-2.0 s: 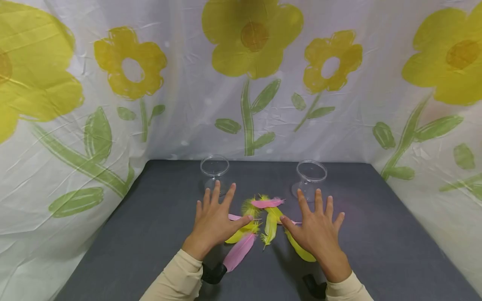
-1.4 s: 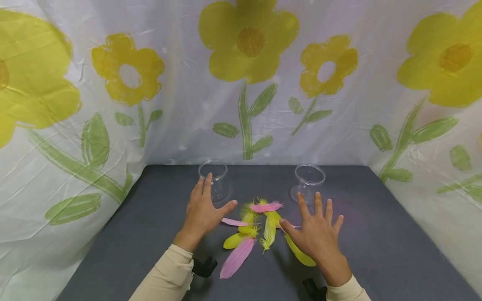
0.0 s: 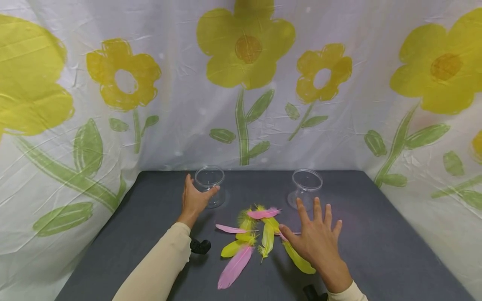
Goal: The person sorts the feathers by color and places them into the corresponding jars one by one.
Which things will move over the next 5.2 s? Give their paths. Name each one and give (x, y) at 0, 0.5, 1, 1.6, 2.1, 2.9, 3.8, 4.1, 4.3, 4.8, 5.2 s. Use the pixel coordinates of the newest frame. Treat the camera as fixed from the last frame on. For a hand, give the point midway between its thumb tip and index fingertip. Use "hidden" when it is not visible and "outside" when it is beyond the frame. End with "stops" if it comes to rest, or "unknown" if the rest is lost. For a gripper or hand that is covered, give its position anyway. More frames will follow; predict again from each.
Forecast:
clear glass jar: (211, 186) (211, 185) (211, 185) (204, 191) (196, 201) (192, 222) (191, 231) stops
left hand: (199, 179) (202, 182) (204, 182) (198, 189) (191, 199) (185, 221) (184, 228) stops

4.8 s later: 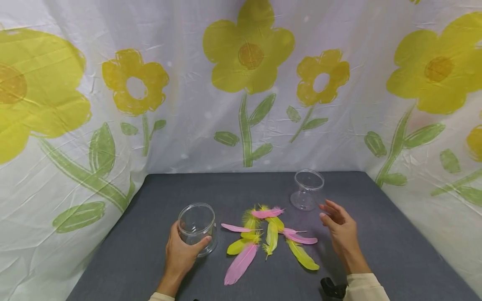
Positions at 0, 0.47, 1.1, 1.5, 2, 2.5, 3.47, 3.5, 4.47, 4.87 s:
right hand: (317, 207) (319, 215) (317, 223) (313, 226) (311, 233) (313, 239) stops

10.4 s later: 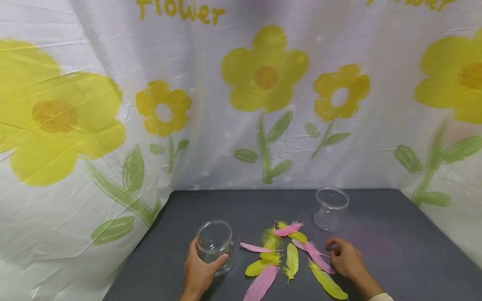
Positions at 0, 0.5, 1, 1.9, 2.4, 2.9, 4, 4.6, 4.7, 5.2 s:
slim pink feather with bare quill: (303, 246) (304, 246) (313, 232) (280, 208) (243, 213) (225, 227) (223, 238) (216, 250) stops
right hand: (326, 252) (324, 250) (329, 239) (297, 212) (261, 211) (242, 215) (227, 215) (228, 217) (231, 215) (262, 204)

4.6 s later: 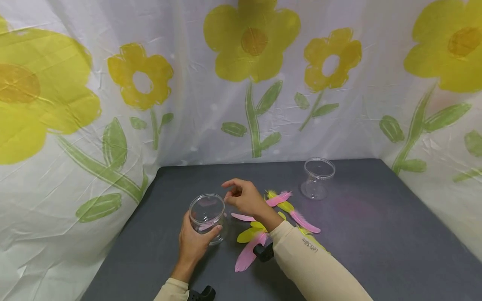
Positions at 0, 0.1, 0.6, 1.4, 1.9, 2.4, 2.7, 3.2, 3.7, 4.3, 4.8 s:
pink feather with fluffy base: (304, 222) (304, 222) (304, 222) (304, 222) (304, 222) (304, 222) (304, 222) (304, 222) (302, 221) (294, 213) (287, 202)
right hand: (219, 193) (222, 191) (253, 180) (290, 173) (290, 184) (288, 195) (284, 199) (282, 206) (287, 199) (295, 191) (297, 188)

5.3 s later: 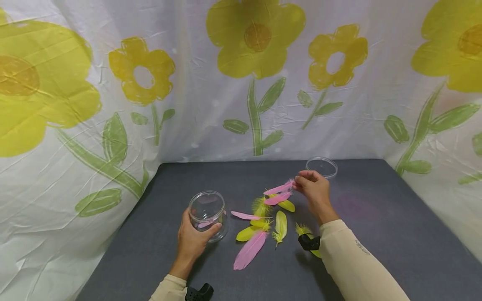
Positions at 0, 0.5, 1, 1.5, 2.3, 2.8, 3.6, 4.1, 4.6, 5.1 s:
pink feather with fluffy base: (279, 188) (243, 182) (210, 200) (205, 211) (208, 220) stops
right hand: (292, 176) (256, 167) (219, 179) (210, 192) (211, 192) (229, 178) (271, 164) (287, 167) (289, 175) (287, 179)

